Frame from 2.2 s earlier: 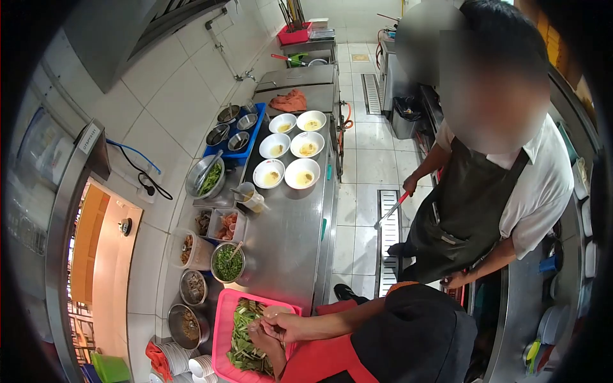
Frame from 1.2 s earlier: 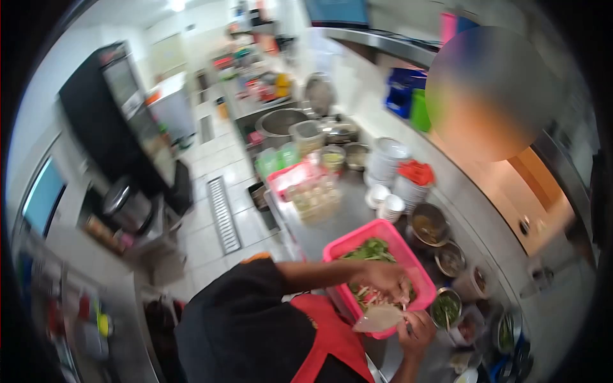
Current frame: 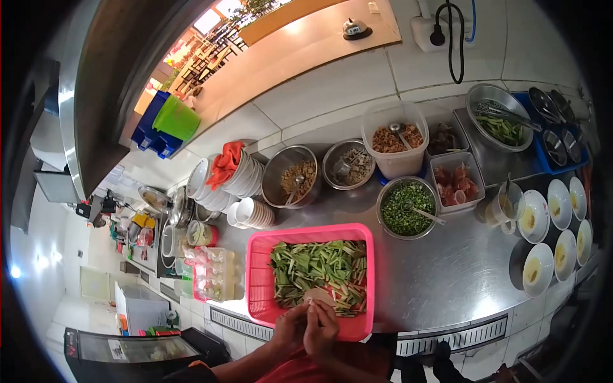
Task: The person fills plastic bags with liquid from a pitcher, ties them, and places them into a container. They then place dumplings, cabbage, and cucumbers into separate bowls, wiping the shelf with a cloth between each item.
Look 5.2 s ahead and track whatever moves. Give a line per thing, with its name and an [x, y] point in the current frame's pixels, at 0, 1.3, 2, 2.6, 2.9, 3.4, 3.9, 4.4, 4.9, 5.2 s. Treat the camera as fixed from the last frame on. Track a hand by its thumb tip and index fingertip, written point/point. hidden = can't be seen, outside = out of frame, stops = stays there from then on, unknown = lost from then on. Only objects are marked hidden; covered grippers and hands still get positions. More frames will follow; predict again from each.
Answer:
small clear plastic bag: [319, 298] [298, 299] [229, 304] [228, 338] [221, 334] [226, 255] stops
red-printed packet of plastic bags: hidden hidden [197, 252] [197, 252] [197, 252] [197, 252] [197, 252] [198, 250] [192, 253] [157, 278]
left hand: [305, 305]/[315, 306] [290, 309]/[290, 307] [190, 301]/[189, 299] [197, 328]/[196, 327] [187, 326]/[189, 324] [197, 273]/[196, 268] [200, 315]/[201, 313] [172, 292]/[175, 295] [177, 272]/[181, 269] [135, 286]/[134, 268]
right hand: [313, 308]/[312, 302] [294, 308]/[295, 307] [188, 301]/[176, 291] [180, 322]/[179, 321] [177, 325]/[176, 323] [179, 299]/[181, 293] [189, 301]/[193, 301] [182, 263]/[184, 261] [173, 260]/[176, 259] [137, 287]/[139, 287]

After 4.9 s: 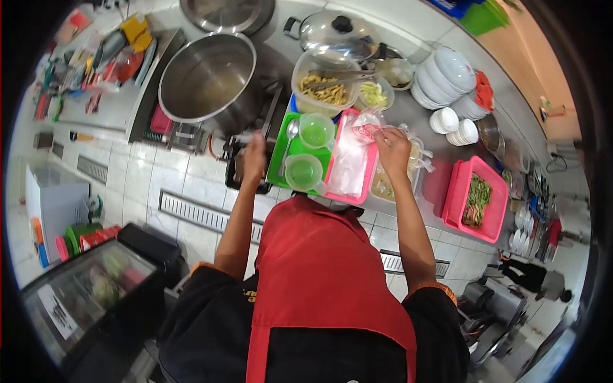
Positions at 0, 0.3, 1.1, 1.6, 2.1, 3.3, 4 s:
red-printed packet of plastic bags: [369, 126] [394, 173] [439, 259] [439, 258] [444, 267] [403, 153] hidden
left hand: [257, 141]/[257, 134] [355, 195]/[345, 128] [445, 260]/[448, 256] [451, 266]/[453, 258] [461, 275]/[460, 271] [404, 174]/[414, 165] [388, 115]/[380, 103]
right hand: [378, 133]/[380, 132] [421, 204]/[417, 203] [458, 274]/[463, 270] [450, 268]/[450, 267] [450, 276]/[451, 271] [352, 289]/[354, 286] [366, 307]/[364, 305]

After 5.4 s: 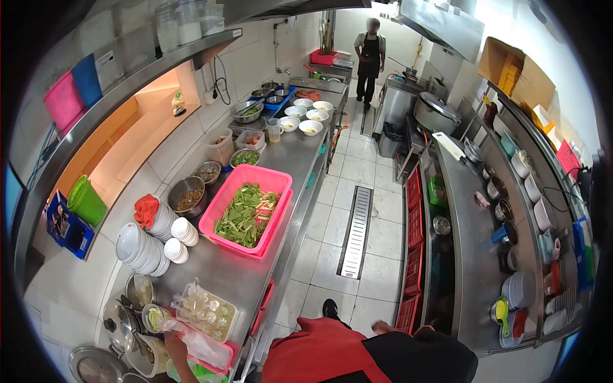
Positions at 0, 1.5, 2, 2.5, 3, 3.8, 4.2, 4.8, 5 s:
small clear plastic bag: hidden [335, 271] [374, 225] [371, 215] [349, 218] [304, 293] [230, 323] [215, 360] [207, 354]
left hand: [178, 338]/[178, 334] [341, 280]/[331, 269] [357, 232]/[354, 234] [348, 224]/[343, 216] [327, 225]/[320, 219] [306, 295]/[291, 294] [230, 325]/[223, 325] [217, 356]/[219, 363] [211, 354]/[212, 362]
right hand: [375, 333]/[375, 331] [338, 278]/[332, 265] [392, 215]/[386, 217] [387, 206]/[379, 207] [364, 211]/[358, 211] [301, 283]/[302, 286] [236, 317]/[241, 321] [221, 355]/[221, 356] [205, 348]/[202, 350]

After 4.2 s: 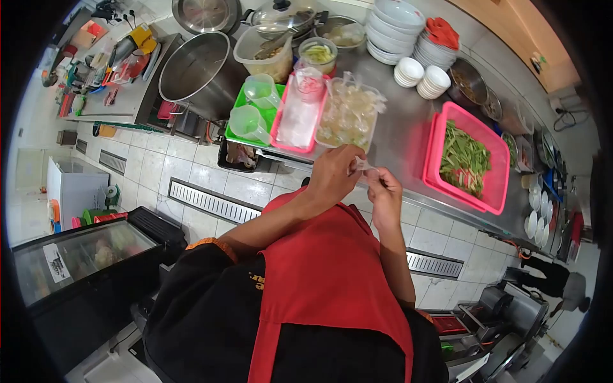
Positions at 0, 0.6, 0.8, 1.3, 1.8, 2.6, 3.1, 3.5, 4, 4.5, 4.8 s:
small clear plastic bag: [362, 167] [298, 144] [306, 134] [211, 103] [211, 67] [249, 34] [251, 16] [261, 12] [261, 24] [136, 83] [147, 172]
translucent plastic pitcher: [261, 91] [261, 91] [261, 91] [261, 91] [259, 79] [253, 24] outside outside outside [230, 149] [192, 138]
left hand: [360, 168]/[360, 159] [303, 145]/[294, 149] [306, 139]/[294, 141] [205, 98]/[207, 92] [203, 70]/[211, 63] [245, 32]/[262, 22] outside outside outside [133, 98]/[139, 76] [142, 176]/[142, 161]
right hand: [372, 173]/[365, 179] [311, 156]/[308, 155] [316, 132]/[311, 128] [244, 102]/[239, 105] [270, 84]/[272, 86] outside outside outside outside [247, 151]/[252, 156] [200, 150]/[202, 153]

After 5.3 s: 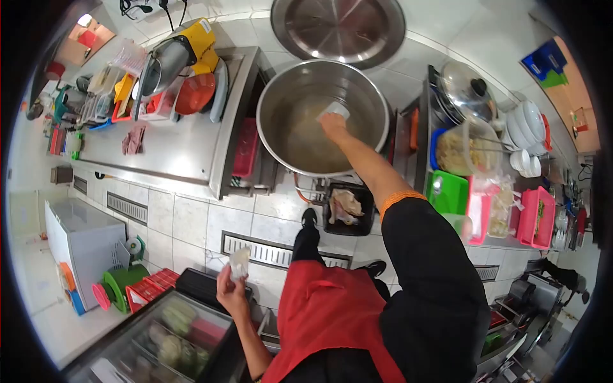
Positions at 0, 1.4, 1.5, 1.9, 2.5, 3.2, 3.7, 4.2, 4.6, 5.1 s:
small clear plastic bag: [239, 262] [280, 67] [289, 67] [301, 70] [314, 63] [342, 49] [384, 124] [377, 135] [373, 145] [477, 135]
translucent plastic pitcher: [334, 114] [355, 36] [359, 36] [366, 29] [376, 21] [486, 197] [469, 191] [460, 194] stops
left hand: [241, 278]/[230, 266] [280, 41]/[287, 23] [286, 39]/[293, 22] [306, 38]/[313, 22] [311, 17]/[315, 11] [311, 7]/outside [406, 80]/[387, 59] [357, 105]/[359, 74] [357, 110]/[374, 91] [497, 69]/[490, 30]
right hand: [326, 125]/[326, 125] outside outside outside outside [506, 205]/[505, 193] [482, 194]/[478, 194] [478, 205]/[477, 198] [393, 144]/[395, 122] [546, 121]/[537, 106]

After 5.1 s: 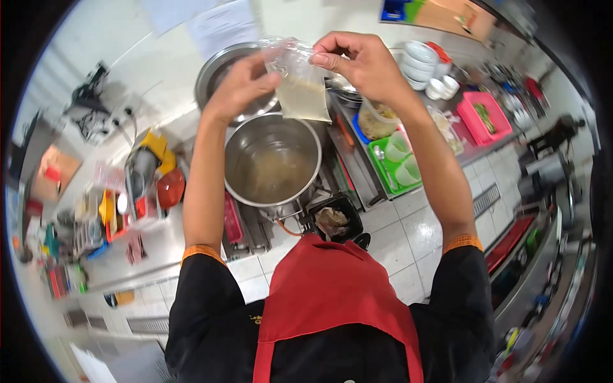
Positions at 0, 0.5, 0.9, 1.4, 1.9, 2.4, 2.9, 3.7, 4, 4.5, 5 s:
small clear plastic bag: [302, 91] [519, 103] [548, 156] [553, 184] [558, 165] [553, 173] [551, 187] [547, 163] [540, 167] [547, 161] hidden
left hand: [282, 66]/[288, 46] [531, 93]/[523, 92] [544, 142]/[541, 139] [558, 182]/[558, 185] [558, 164]/[559, 165] [549, 172]/[552, 171] [546, 184]/[547, 180] [548, 161]/[547, 163] [541, 166]/[541, 168] [548, 161]/[548, 165] [553, 170]/[553, 170]
right hand: [316, 59]/[317, 57] [531, 93]/[529, 86] [558, 157]/[555, 147] [570, 179]/[570, 178] [563, 162]/[564, 163] [556, 171]/[556, 169] [554, 182]/[555, 177] [588, 176]/[586, 171] [588, 175]/[585, 169] [585, 172]/[581, 163] [567, 163]/[568, 163]

